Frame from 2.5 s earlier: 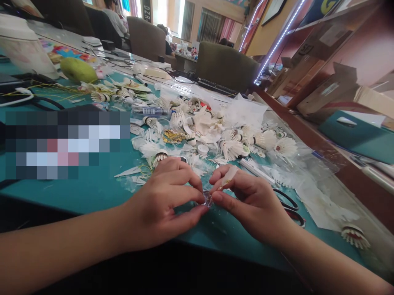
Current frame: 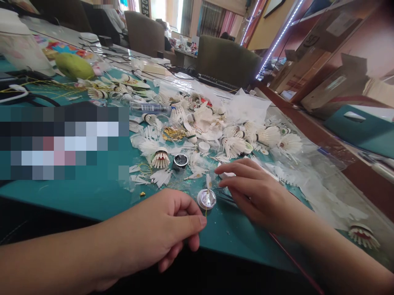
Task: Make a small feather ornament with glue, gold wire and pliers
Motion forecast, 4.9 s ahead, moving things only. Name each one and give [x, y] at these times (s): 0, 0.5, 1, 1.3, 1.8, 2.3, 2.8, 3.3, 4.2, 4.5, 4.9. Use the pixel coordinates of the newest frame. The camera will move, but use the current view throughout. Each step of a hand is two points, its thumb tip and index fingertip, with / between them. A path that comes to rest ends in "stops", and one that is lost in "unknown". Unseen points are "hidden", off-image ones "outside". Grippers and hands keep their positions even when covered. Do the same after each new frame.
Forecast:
left hand: [215, 221]/[195, 235] [218, 218]/[200, 234] [220, 218]/[200, 235] [220, 227]/[200, 239] [217, 235]/[199, 246] [216, 234]/[197, 248] [220, 237]/[194, 259] [207, 223]/[180, 247] [169, 186]/[162, 197] [166, 184]/[158, 193] [169, 176]/[156, 192]
right hand: [230, 186]/[218, 190] [226, 193]/[216, 199] [222, 214]/[209, 209] [219, 217]/[206, 211] [230, 204]/[214, 206] [233, 198]/[219, 202] [236, 197]/[222, 198] [238, 194]/[225, 194] [238, 192]/[224, 189] [238, 193]/[223, 189] [239, 192]/[229, 178]

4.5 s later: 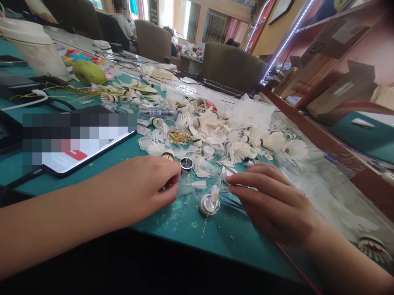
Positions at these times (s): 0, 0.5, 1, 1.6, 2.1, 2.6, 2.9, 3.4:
thin gold wire with gold tip: hidden hidden hidden [241, 242] [242, 216] [237, 212] [224, 221] hidden
left hand: [172, 186]/[165, 195] [177, 179]/[165, 194] [212, 213]/[219, 227] [222, 235]/[245, 272] [172, 170]/[207, 189] [182, 170]/[201, 182] [219, 239]/[245, 230] [199, 174]/[221, 184]
right hand: [243, 197]/[229, 193] [245, 197]/[235, 183] [240, 212]/[237, 217] [243, 249]/[243, 251] [246, 229]/[248, 227] [242, 227]/[242, 224] [238, 231]/[237, 229] [256, 193]/[251, 186]

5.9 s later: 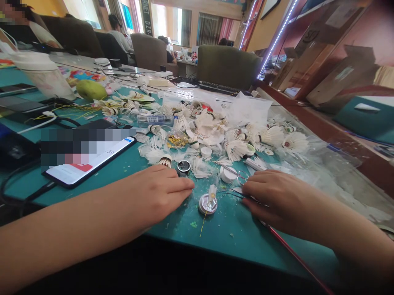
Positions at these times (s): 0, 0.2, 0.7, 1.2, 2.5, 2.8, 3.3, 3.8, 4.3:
curved metal tweezers: [240, 194] [242, 193] [243, 185] [246, 175] [236, 193] [236, 193] [235, 193] [234, 195] [236, 199]
small gold bead cap: hidden hidden hidden hidden hidden [179, 142] [176, 143] [193, 178] hidden
left hand: [174, 200]/[189, 207] [168, 194]/[197, 190] [146, 126]/[161, 116] [165, 145]/[165, 136] [176, 151]/[177, 143] [177, 150]/[178, 143] [183, 147]/[180, 149] [194, 175]/[185, 188] [185, 174]/[177, 184]
right hand: [246, 198]/[255, 208] [249, 195]/[254, 205] [247, 188]/[242, 192] [255, 178]/[241, 176] [244, 193]/[230, 194] [245, 194]/[229, 194] [245, 194]/[230, 196] [243, 196]/[231, 198] [243, 200]/[245, 209]

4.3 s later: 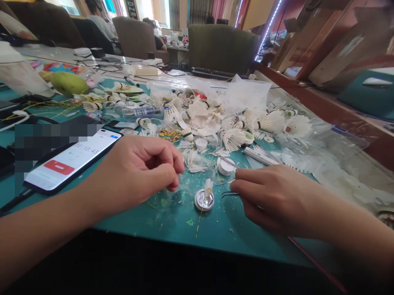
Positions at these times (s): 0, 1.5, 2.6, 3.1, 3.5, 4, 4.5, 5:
small round silver jar: [204, 200] [204, 200] [204, 200] [204, 200] [203, 197] [191, 188] [189, 184] [188, 181]
white feather ornament on gold wire: [208, 189] [208, 189] [208, 189] [208, 189] [208, 187] [196, 179] [194, 177] [191, 175]
left hand: [173, 171]/[164, 184] [161, 180]/[182, 179] [208, 222]/[201, 185] [209, 214]/[195, 197] [207, 203]/[195, 199] [196, 192]/[182, 191] [200, 198]/[200, 191] [208, 274]/[215, 283]
right hand: [241, 194]/[244, 203] [240, 189]/[244, 200] [246, 191]/[247, 199] [243, 189]/[248, 202] [243, 190]/[247, 201] [242, 194]/[243, 201] [248, 195]/[237, 202] [240, 192]/[233, 194]

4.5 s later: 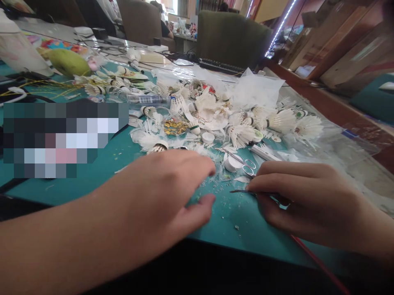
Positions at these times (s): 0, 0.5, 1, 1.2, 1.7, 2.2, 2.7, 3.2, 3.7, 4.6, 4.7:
curved metal tweezers: [247, 191] [240, 187] [225, 185] [217, 186] [211, 186] [213, 189] [227, 181] stops
left hand: [209, 193]/[209, 186] [214, 269]/[220, 278] [206, 291]/outside [201, 285]/[198, 291] [197, 290]/outside [200, 293]/[189, 294] [192, 286]/[179, 294] [232, 257]/[231, 262] [242, 257]/[243, 253] [234, 292]/[222, 284] [233, 271]/[224, 274]
right hand: [259, 193]/[249, 199] [250, 189]/[241, 191] [236, 188]/[235, 198] [231, 189]/[226, 197] [226, 189]/[219, 196] [226, 191]/[223, 199] [241, 185]/[240, 197] [240, 188]/[230, 191] [242, 188]/[236, 193] stops

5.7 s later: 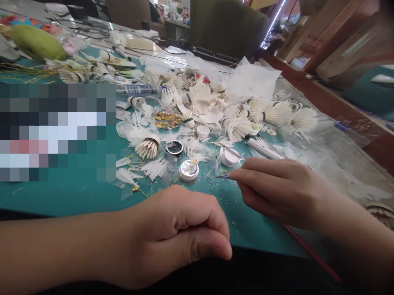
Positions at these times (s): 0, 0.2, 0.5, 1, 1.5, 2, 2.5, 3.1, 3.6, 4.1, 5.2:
curved metal tweezers: [225, 176] [225, 176] [225, 176] [226, 177] [228, 178] [243, 181] [243, 208] [241, 212] [239, 211] [241, 208] [240, 221]
left hand: [222, 253]/[212, 265] [218, 249]/[214, 254] [224, 252]/[216, 252] [235, 237]/[192, 259] [237, 288]/outside [235, 243]/[208, 246] [249, 211]/[206, 224] [241, 208]/[208, 220] [241, 216]/[210, 225] [240, 210]/[220, 222] [239, 227]/[253, 207]
right hand: [242, 185]/[232, 187] [242, 184]/[230, 185] [242, 185]/[231, 186] [240, 185]/[230, 186] [241, 185]/[233, 186] [254, 181]/[243, 184] [261, 200]/[242, 210] [260, 206]/[237, 213] [262, 209]/[241, 218] [260, 205]/[245, 212] [259, 208]/[232, 209]

